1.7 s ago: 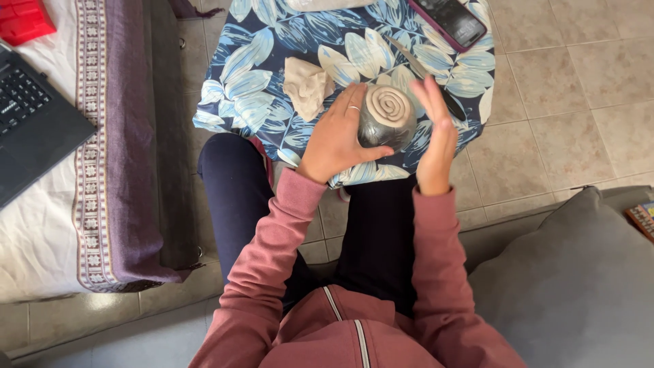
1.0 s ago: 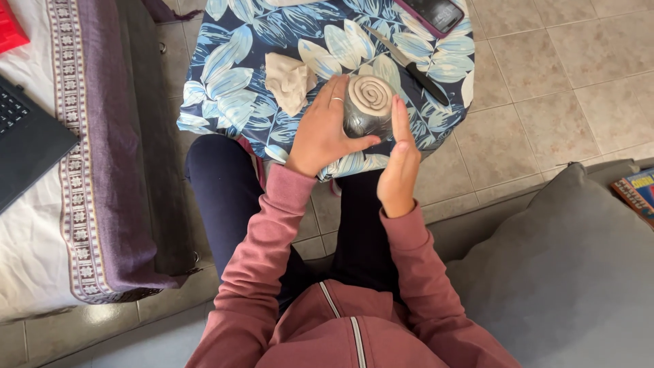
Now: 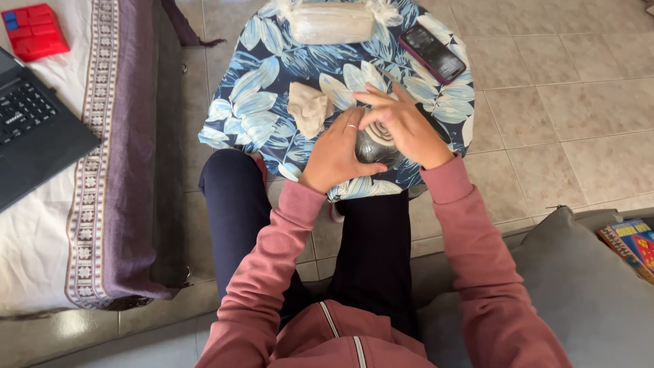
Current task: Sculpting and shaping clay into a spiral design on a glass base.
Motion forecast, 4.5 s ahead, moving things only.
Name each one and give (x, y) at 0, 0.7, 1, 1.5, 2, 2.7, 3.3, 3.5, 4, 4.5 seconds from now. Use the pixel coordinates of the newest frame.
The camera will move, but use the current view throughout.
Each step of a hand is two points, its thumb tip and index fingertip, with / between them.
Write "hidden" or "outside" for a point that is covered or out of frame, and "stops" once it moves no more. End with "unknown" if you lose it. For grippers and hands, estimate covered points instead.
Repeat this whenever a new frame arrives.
left hand: (385, 173)/(360, 108) (388, 168)/(363, 103) (393, 165)/(365, 100) (387, 165)/(366, 104) (390, 172)/(381, 105) (398, 170)/(391, 115) (385, 166)/(367, 105) (384, 166)/(369, 107) (391, 156)/(362, 108) (398, 169)/(403, 140)
right hand: (387, 108)/(361, 130) (423, 153)/(398, 143) (396, 154)/(379, 129) (399, 150)/(389, 141) (406, 162)/(395, 143) (420, 151)/(419, 117) (388, 154)/(402, 104) (390, 154)/(399, 107) (398, 145)/(401, 106) (416, 145)/(396, 114)

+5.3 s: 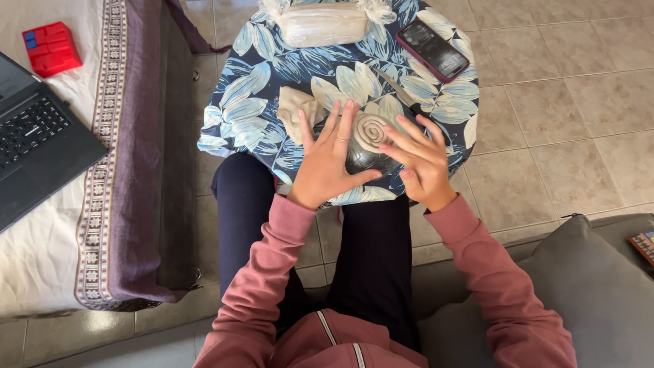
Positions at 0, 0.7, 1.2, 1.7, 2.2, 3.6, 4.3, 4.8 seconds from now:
hand-rolled clay piece: hidden hidden hidden hidden hidden hidden (279, 125) (265, 115)
left hand: (383, 178)/(349, 101) (381, 179)/(344, 102) (383, 180)/(330, 103) (363, 150)/(316, 90) (323, 129)/(310, 107) (309, 144)/(290, 103) (288, 121)/(283, 112) (264, 114)/(247, 98)
right hand: (401, 175)/(377, 146) (374, 171)/(353, 147) (379, 123)/(348, 124) (445, 106)/(395, 106) (343, 134)/(338, 126) (313, 109)/(308, 102) (291, 134)/(288, 132) (286, 144)/(288, 138)

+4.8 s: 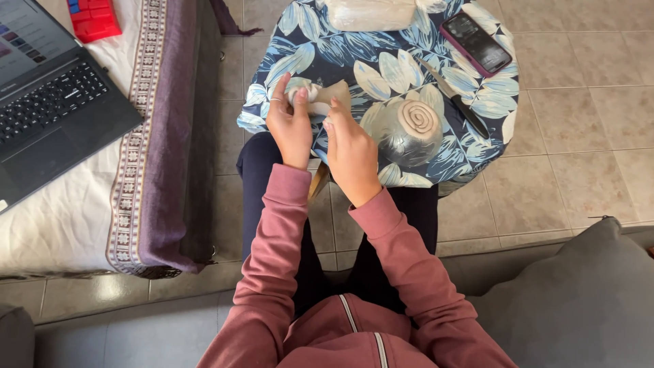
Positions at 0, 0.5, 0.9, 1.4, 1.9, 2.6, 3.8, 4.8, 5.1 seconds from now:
large beige clay lump: (333, 99) (325, 100) (319, 96) stops
hand-rolled clay piece: (300, 93) (252, 94) (295, 109) (307, 145) (334, 165) (348, 189) (345, 243) (363, 229) (346, 230)
left hand: (300, 92)/(285, 74) (242, 94)/(242, 75) (274, 104)/(292, 88) (281, 117)/(311, 139) (317, 129)/(342, 157) (274, 187)/(259, 121) (291, 215)/(279, 114) (339, 211)/(325, 137) (361, 179)/(280, 112)
right hand: (326, 122)/(327, 116) (320, 121)/(323, 118) (333, 122)/(340, 92) (318, 174)/(329, 116) (379, 166)/(385, 106) (340, 188)/(339, 140) (400, 285)/(339, 188) (380, 201)/(352, 128) (365, 184)/(322, 141)

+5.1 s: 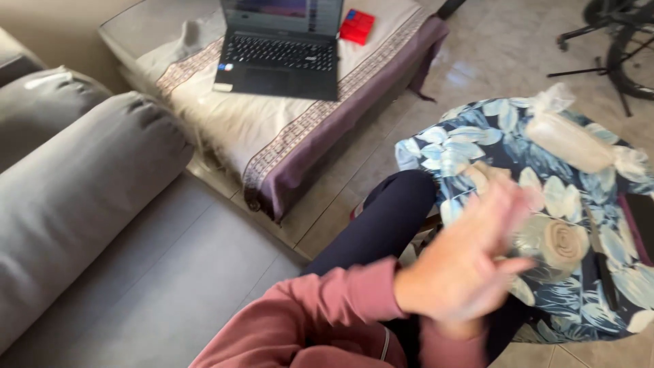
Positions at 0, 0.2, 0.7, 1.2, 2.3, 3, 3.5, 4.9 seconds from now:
hand-rolled clay piece: (473, 283) (466, 274) (450, 251) (399, 247) (487, 252) (435, 267) (384, 253) (407, 255)
left hand: (520, 259)/(517, 174) (564, 261)/(570, 205) (534, 313)/(585, 238) (406, 193)/(402, 137) (453, 231)/(467, 222) (441, 245)/(458, 175) (378, 213)/(373, 149) (413, 213)/(437, 165)
right hand: (495, 271)/(476, 219) (485, 258)/(452, 206) (492, 266)/(451, 185) (416, 260)/(402, 184) (524, 269)/(496, 248) (455, 278)/(433, 208) (403, 289)/(372, 214) (428, 248)/(427, 187)

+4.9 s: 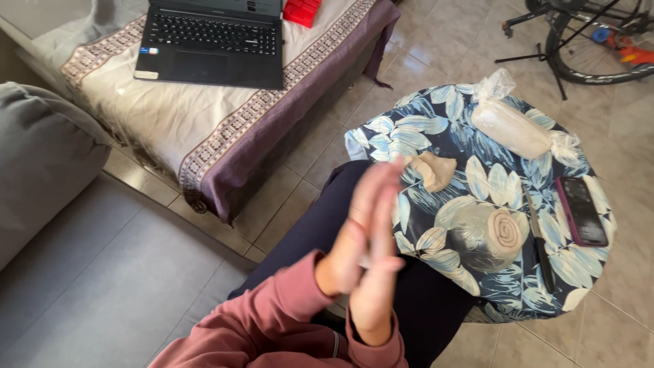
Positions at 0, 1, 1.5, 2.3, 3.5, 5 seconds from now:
hand-rolled clay piece: (365, 262) (389, 241) (364, 268) (355, 241) (332, 251) hidden
left hand: (369, 219)/(394, 162) (345, 194)/(348, 178) (281, 207)/(311, 168) (294, 190)/(340, 177) (329, 219)/(356, 165) (334, 206)/(356, 177)
right hand: (386, 255)/(385, 183) (355, 255)/(369, 186) (333, 279)/(383, 216) (336, 282)/(331, 203) (340, 273)/(351, 204) (382, 250)/(364, 235)

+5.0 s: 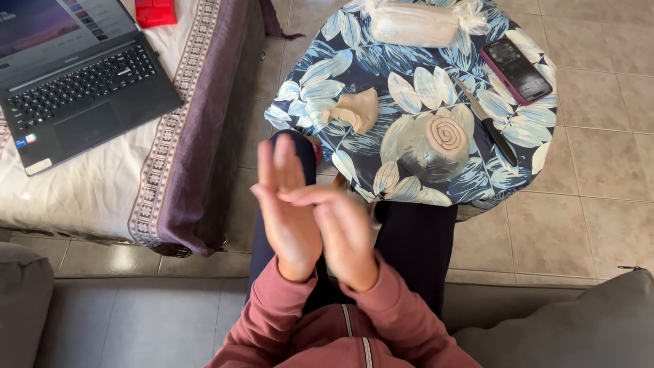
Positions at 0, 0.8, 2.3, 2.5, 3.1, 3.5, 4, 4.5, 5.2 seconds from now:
hand-rolled clay piece: hidden (384, 173) (458, 155) (483, 174) (407, 185) (342, 194) (326, 201) (356, 198) (388, 195)
small clay scrap: hidden hidden (318, 93) (381, 79) (392, 95) stops
left hand: (259, 188)/(266, 145) (341, 192)/(337, 170) (339, 92)/(332, 85) (394, 90)/(384, 90) (428, 192)/(446, 114) (373, 235)/(382, 140) (310, 161)/(316, 92) (401, 215)/(426, 158) (357, 167)/(365, 134)
right hand: (316, 202)/(294, 199) (484, 167)/(460, 163) (458, 159)/(454, 149) (503, 158)/(495, 142) (426, 175)/(406, 144) (383, 215)/(342, 148) (353, 211)/(319, 143) (452, 174)/(447, 110) (452, 163)/(413, 171)

